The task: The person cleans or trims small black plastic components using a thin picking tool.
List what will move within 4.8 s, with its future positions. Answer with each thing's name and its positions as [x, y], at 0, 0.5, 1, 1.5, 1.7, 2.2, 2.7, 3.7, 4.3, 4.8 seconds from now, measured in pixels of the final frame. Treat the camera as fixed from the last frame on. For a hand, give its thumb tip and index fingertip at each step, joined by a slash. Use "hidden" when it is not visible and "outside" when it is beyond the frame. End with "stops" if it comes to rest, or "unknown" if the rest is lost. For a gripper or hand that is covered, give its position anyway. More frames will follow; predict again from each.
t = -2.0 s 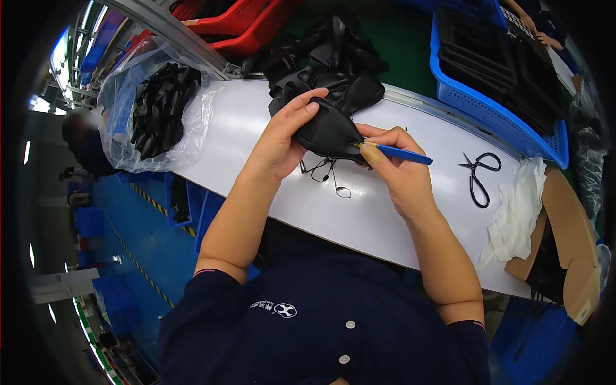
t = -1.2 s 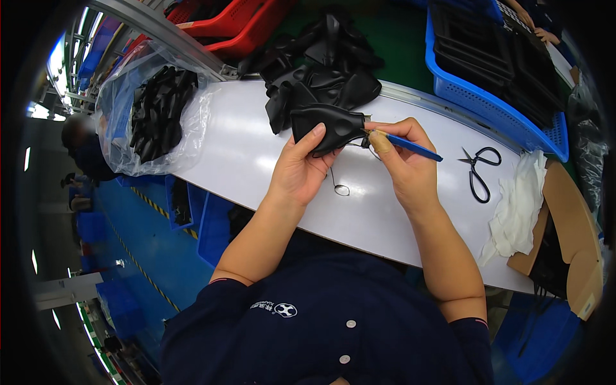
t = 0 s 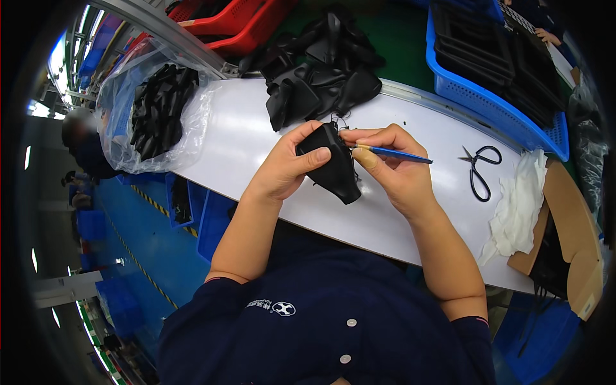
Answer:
blue-handled picking tool: [393, 153] [387, 164] [377, 181] [437, 136] [384, 144] [393, 147] [396, 152] [393, 146] [382, 163] [382, 167]
black funnel-shaped plastic component: [331, 163] [321, 166] [321, 165] [327, 193] [323, 175] [345, 160] [343, 152] [313, 139] [323, 135] [323, 135]
left hand: [327, 152]/[330, 131] [324, 155]/[324, 129] [328, 156]/[324, 129] [337, 188]/[337, 155] [323, 166]/[326, 136] [334, 137]/[335, 128] [348, 153]/[344, 145] [304, 125]/[319, 111] [314, 122]/[324, 114] [316, 124]/[325, 115]
right hand: [357, 155]/[359, 146] [350, 168]/[352, 158] [349, 175]/[350, 162] [402, 123]/[409, 119] [366, 144]/[372, 140] [365, 138]/[366, 139] [364, 145]/[366, 138] [365, 139]/[370, 135] [349, 160]/[352, 145] [348, 161]/[352, 148]

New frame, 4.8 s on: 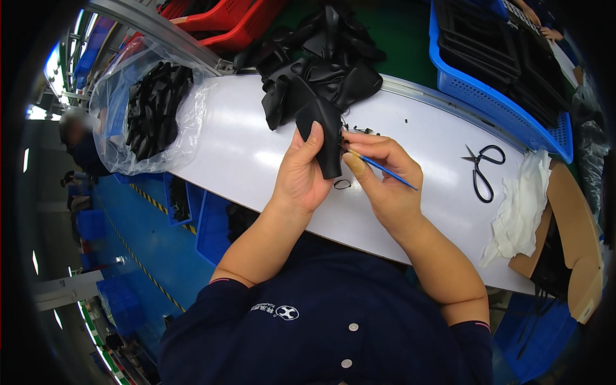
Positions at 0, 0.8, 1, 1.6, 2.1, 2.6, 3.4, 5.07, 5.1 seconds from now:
blue-handled picking tool: [382, 168] [407, 128] [420, 129] [393, 145] [381, 169] [406, 139] [415, 143] [372, 151] [372, 152]
black funnel-shaped plastic component: [321, 135] [313, 148] [302, 151] [337, 147] [329, 156] [313, 158] [328, 149] [323, 163] [324, 164]
left hand: [312, 123]/[322, 113] [305, 143]/[318, 117] [289, 136]/[322, 122] [298, 154]/[300, 159] [343, 173]/[338, 139] [294, 131]/[303, 155] [300, 129]/[324, 123] [297, 132]/[298, 115] [304, 136]/[304, 119]
right hand: [346, 162]/[351, 149] [390, 127]/[395, 124] [388, 122]/[395, 122] [356, 151]/[360, 147] [346, 178]/[353, 173] [374, 135]/[378, 134] [392, 117]/[380, 113] [337, 172]/[352, 142] [337, 173]/[351, 144]

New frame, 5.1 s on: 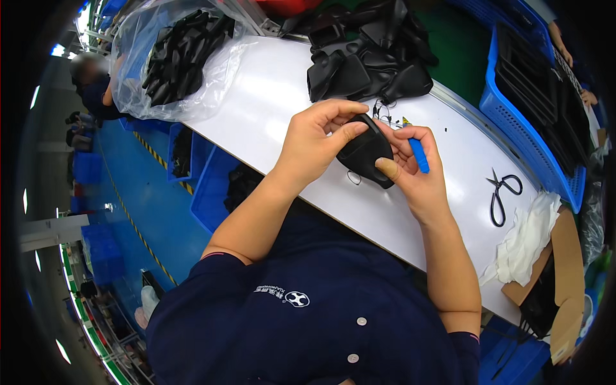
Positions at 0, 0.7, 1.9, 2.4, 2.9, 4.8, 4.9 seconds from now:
blue-handled picking tool: [417, 150] [419, 149] [451, 142] [442, 146] [451, 146] [424, 167] [423, 165]
black funnel-shaped plastic component: [366, 149] [367, 148] [409, 132] [405, 139] [205, 40] hidden hidden
black funnel-shaped plastic component: [322, 76] [322, 76] [322, 76] [322, 76] [322, 76] [365, 138] [364, 138]
left hand: [351, 116]/[355, 99] [348, 120]/[348, 119] [340, 108]/[349, 112] [390, 143]/[378, 133] [184, 48]/[190, 55] [379, 154]/[377, 123] [378, 154]/[376, 124]
right hand: [378, 162]/[398, 137] [383, 156]/[400, 135] [421, 137]/[437, 131] [410, 142]/[431, 136] [425, 135]/[441, 137] [393, 155]/[397, 144] [392, 155]/[396, 145]

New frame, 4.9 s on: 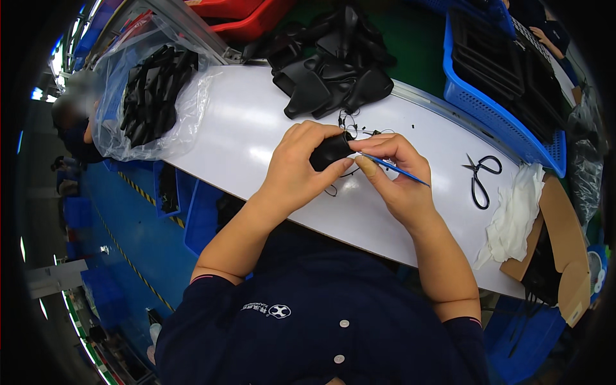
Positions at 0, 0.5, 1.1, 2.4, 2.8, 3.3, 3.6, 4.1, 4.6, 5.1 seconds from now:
blue-handled picking tool: [391, 167] [391, 166] [413, 133] [362, 151] [411, 156] [388, 167] [391, 171] [387, 176] [375, 190] [390, 168]
black funnel-shaped plastic component: [331, 151] [332, 151] [324, 159] [329, 144] [344, 140] [333, 146] [332, 148] [328, 150] [329, 156] [320, 159]
left hand: [347, 164]/[340, 135] [347, 164]/[339, 137] [332, 155]/[329, 131] [334, 158]/[336, 123] [340, 141]/[333, 105] [339, 138]/[333, 113] [342, 141]/[336, 113] [340, 144]/[333, 114] [337, 146]/[332, 123] [328, 150]/[326, 130]
right hand: [359, 163]/[361, 152] [359, 163]/[362, 154] [397, 128]/[404, 127] [349, 154]/[356, 141] [386, 142]/[391, 106] [360, 157]/[367, 150] [360, 160]/[369, 154] [358, 163]/[365, 155] [361, 163]/[367, 159] [355, 162]/[361, 151]

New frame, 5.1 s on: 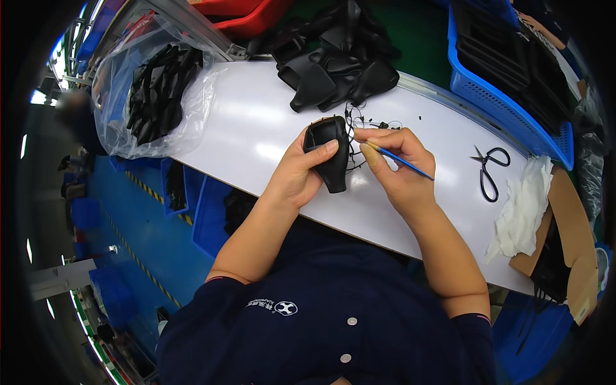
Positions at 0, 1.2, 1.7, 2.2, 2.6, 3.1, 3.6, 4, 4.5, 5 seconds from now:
blue-handled picking tool: [398, 159] [380, 178] [401, 157] [393, 160] [386, 167] [432, 130] [382, 158] [380, 162] [370, 167] [386, 159]
black funnel-shaped plastic component: [327, 151] [325, 159] [317, 149] [327, 146] [329, 147] [340, 176] [337, 140] [349, 129] [339, 131] [346, 133]
left hand: [335, 142]/[332, 123] [338, 151]/[336, 123] [331, 143]/[323, 117] [340, 141]/[325, 116] [343, 145]/[325, 120] [352, 170]/[338, 133] [338, 132]/[327, 109] [356, 140]/[350, 128] [329, 123]/[346, 128] [333, 128]/[347, 132]
right hand: [362, 153]/[368, 142] [358, 159]/[365, 152] [362, 155]/[367, 145] [361, 154]/[365, 146] [359, 156]/[365, 147] [403, 118]/[410, 115] [352, 153]/[360, 130] [356, 157]/[366, 131] [349, 167]/[349, 143] [355, 159]/[361, 139]

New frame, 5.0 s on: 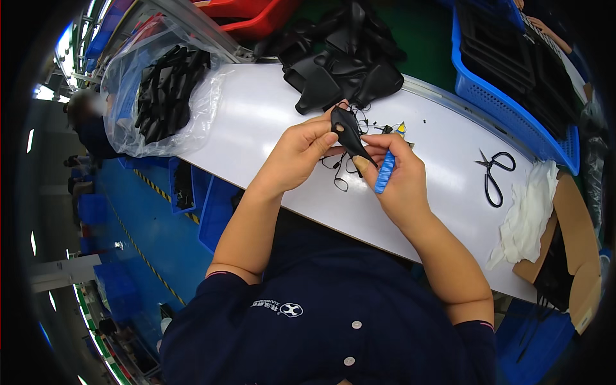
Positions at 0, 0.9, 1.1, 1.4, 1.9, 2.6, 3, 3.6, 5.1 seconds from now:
blue-handled picking tool: [389, 162] [373, 177] [381, 171] [375, 171] [406, 160] [396, 164] [398, 164] [390, 167] [431, 139]
black funnel-shaped plastic component: [349, 136] [329, 145] [340, 136] [338, 137] [347, 146] [348, 153] [348, 150] [347, 146] [348, 151]
left hand: [336, 131]/[350, 135] [276, 101]/[302, 106] [262, 103]/[275, 95] [326, 129]/[328, 127] [339, 137]/[345, 142] [347, 143]/[353, 140] [345, 141]/[351, 142] [343, 142]/[346, 144] [325, 134]/[340, 133]
right hand: [357, 162]/[364, 142] [355, 173]/[352, 157] [357, 166]/[362, 150] [349, 172]/[355, 152] [373, 147]/[379, 123] [365, 155]/[369, 147] [365, 154]/[367, 146] [370, 150]/[375, 144] [400, 126]/[403, 121]

